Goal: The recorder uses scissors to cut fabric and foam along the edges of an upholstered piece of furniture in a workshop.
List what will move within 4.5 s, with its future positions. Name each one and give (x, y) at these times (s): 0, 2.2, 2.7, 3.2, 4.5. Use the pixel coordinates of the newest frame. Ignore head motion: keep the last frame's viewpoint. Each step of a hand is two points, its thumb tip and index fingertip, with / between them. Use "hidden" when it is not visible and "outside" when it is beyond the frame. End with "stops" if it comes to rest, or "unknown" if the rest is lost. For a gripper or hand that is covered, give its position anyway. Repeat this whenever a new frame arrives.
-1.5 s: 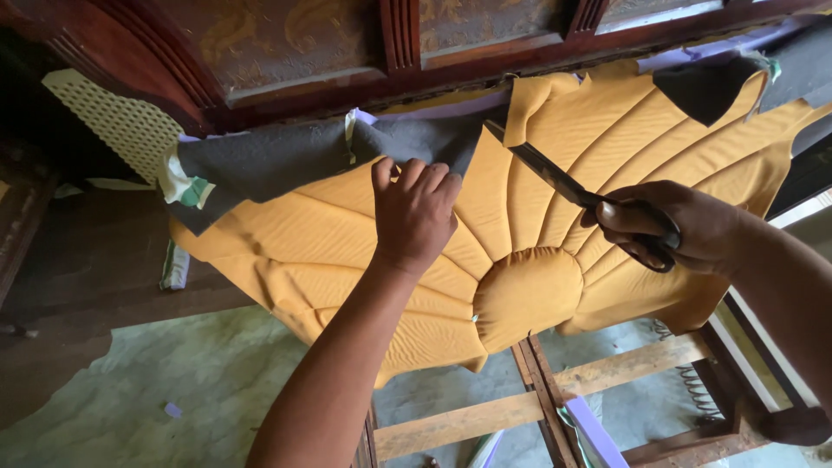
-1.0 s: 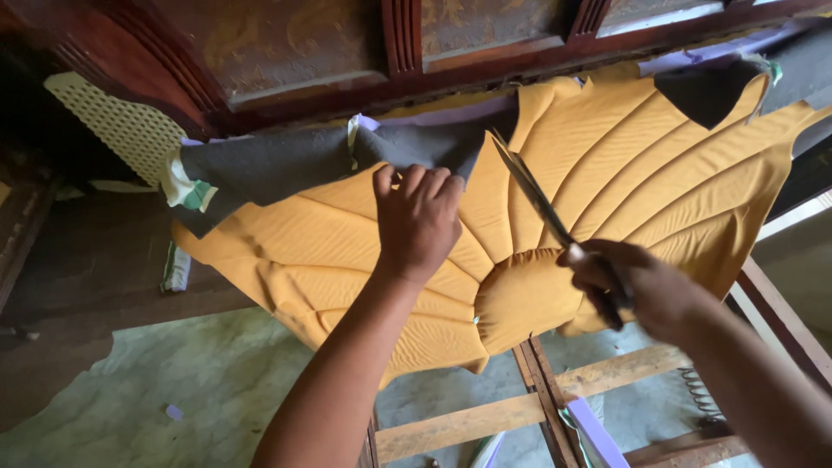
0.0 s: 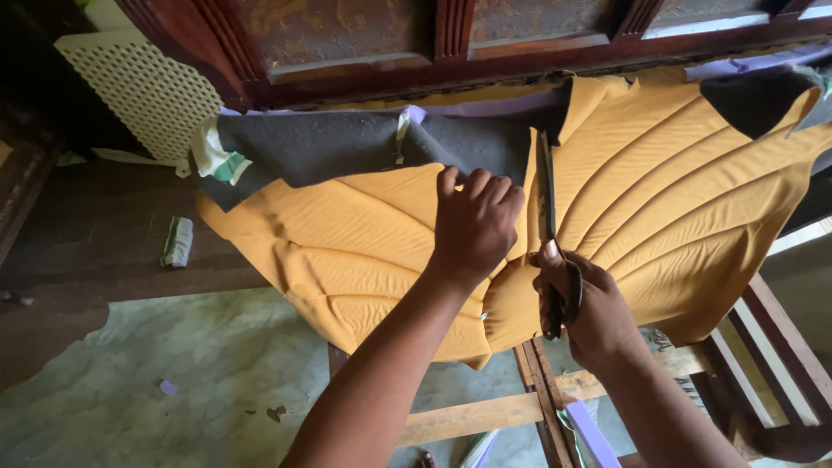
large black-handled scissors: (550, 241) hidden hidden hidden (444, 258)
yellow upholstery cover with grey backing and purple foam: (523, 221) (491, 195) (503, 181) (496, 187) (489, 195)
left hand: (501, 200)/(508, 207) (402, 162)/(417, 128) (375, 154)/(378, 126) (386, 168)/(390, 154) (405, 203)/(404, 192)

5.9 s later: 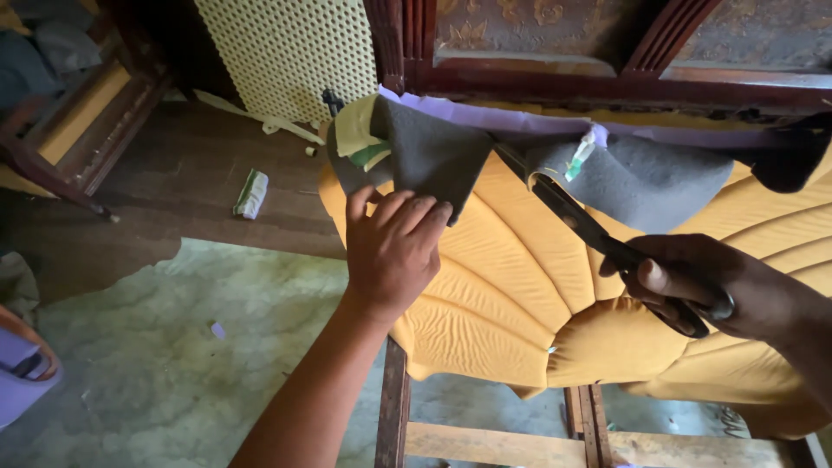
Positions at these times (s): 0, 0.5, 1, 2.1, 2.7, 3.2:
large black-handled scissors: (605, 243) (587, 271) (522, 283) (510, 296) (504, 297) (537, 411)
yellow upholstery cover with grey backing and purple foam: (572, 254) (590, 249) (590, 245) (591, 241) (595, 241) (606, 247)
left hand: (432, 221)/(444, 204) (426, 209)/(436, 196) (436, 225)/(444, 212) (447, 247)/(456, 232) (446, 250)/(454, 237) (426, 298)/(428, 287)
right hand: (643, 265)/(624, 280) (613, 296)/(582, 298) (522, 305)/(506, 316) (490, 318)/(487, 341) (478, 323)/(479, 339) outside/(546, 442)

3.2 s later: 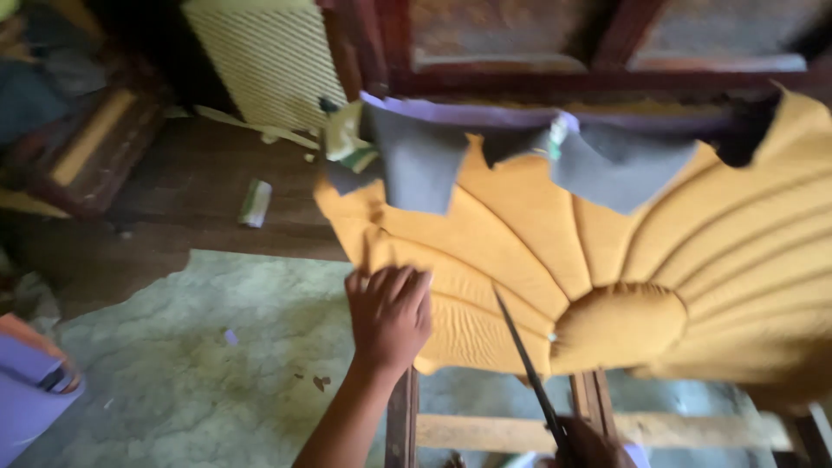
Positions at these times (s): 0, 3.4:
large black-handled scissors: (539, 390) (808, 374)
left hand: (423, 288)/(423, 277) (402, 297)/(399, 279)
right hand: (546, 448)/(551, 419) (786, 401)/(806, 391)

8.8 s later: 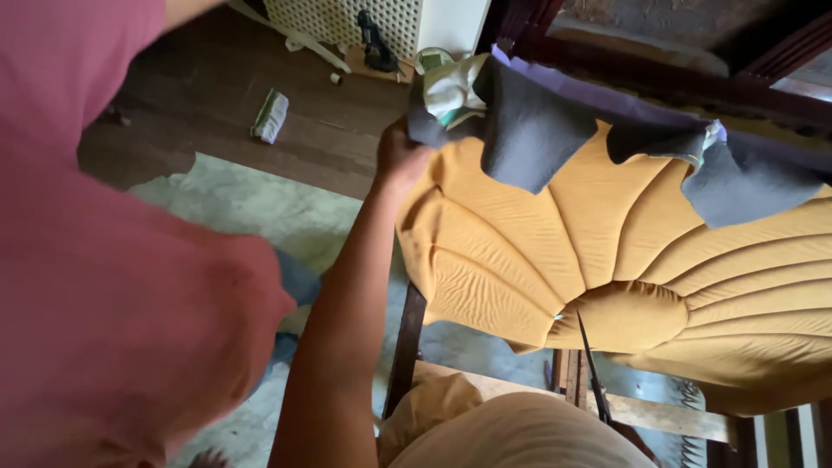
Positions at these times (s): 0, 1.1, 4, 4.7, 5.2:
large black-handled scissors: (597, 387) (607, 303) outside outside outside
yellow upholstery cover with grey backing and purple foam: (618, 234) (637, 254) (575, 250) (607, 254) (611, 282)
left hand: (442, 138)/(434, 126) (450, 110)/(436, 54) (425, 75)/(418, 49) (445, 83)/(451, 50) (496, 136)/(518, 86)
right hand: (601, 455)/(599, 438) (602, 359)/(591, 327) outside outside outside

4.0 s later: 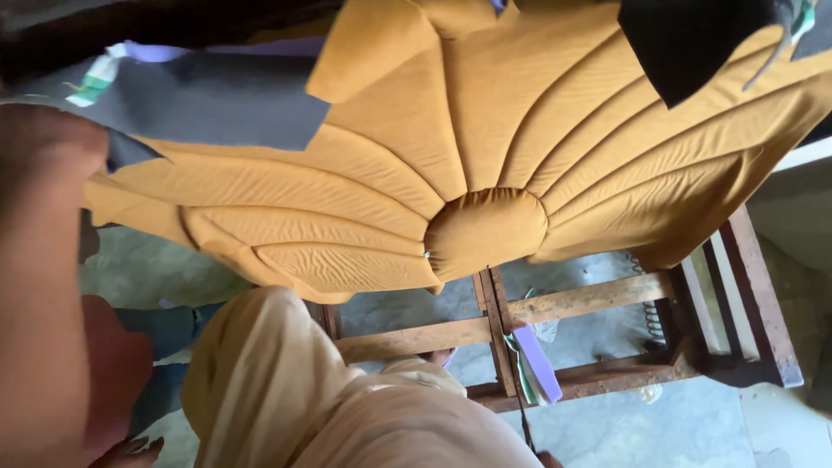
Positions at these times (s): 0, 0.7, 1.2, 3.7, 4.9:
large black-handled scissors: (525, 423) (525, 397) (497, 446) outside (347, 439)
yellow upholstery cover with grey backing and purple foam: (449, 156) (457, 153) (415, 208) (363, 283) (336, 247)
left hand: (134, 85)/(113, 58) (119, 96)/(100, 54) (200, 125)/(171, 57) (239, 272)/(222, 208) (289, 237)/(291, 220)
right hand: (510, 449)/(515, 439) (515, 425)/(509, 414) (487, 455)/outside outside outside/(348, 453)

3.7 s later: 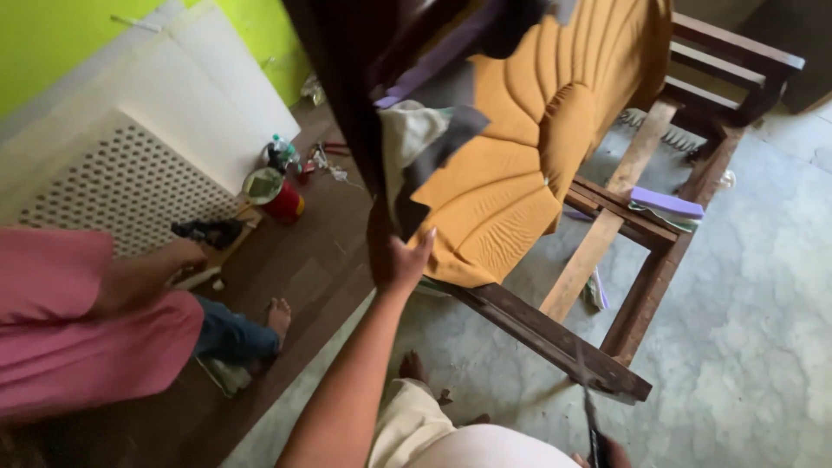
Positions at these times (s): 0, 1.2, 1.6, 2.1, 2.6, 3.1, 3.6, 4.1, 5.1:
large black-handled scissors: (590, 416) (594, 283) (610, 292) (573, 287) (461, 236) (430, 178) (391, 255) (448, 177) (473, 118)
yellow upholstery cover with grey backing and purple foam: (520, 137) (481, 147) (470, 161) (474, 152) (456, 154) (435, 159) (448, 158) (469, 131) (451, 159)
left hand: (434, 232)/(390, 203) (438, 195)/(430, 183) (435, 189)/(420, 184) (425, 224)/(415, 203) (423, 223)/(410, 210) (413, 204)/(400, 188) (394, 213)/(392, 202) (420, 230)/(412, 221) (397, 224)/(396, 212)
right hand: (570, 448)/(593, 433) (602, 332)/(605, 297) (624, 341)/(626, 308) (578, 330)/(577, 289) (470, 281)/(458, 231) (425, 243)/(437, 182) (398, 245)/(391, 220) (469, 170)/(470, 151) (467, 141)/(479, 112)

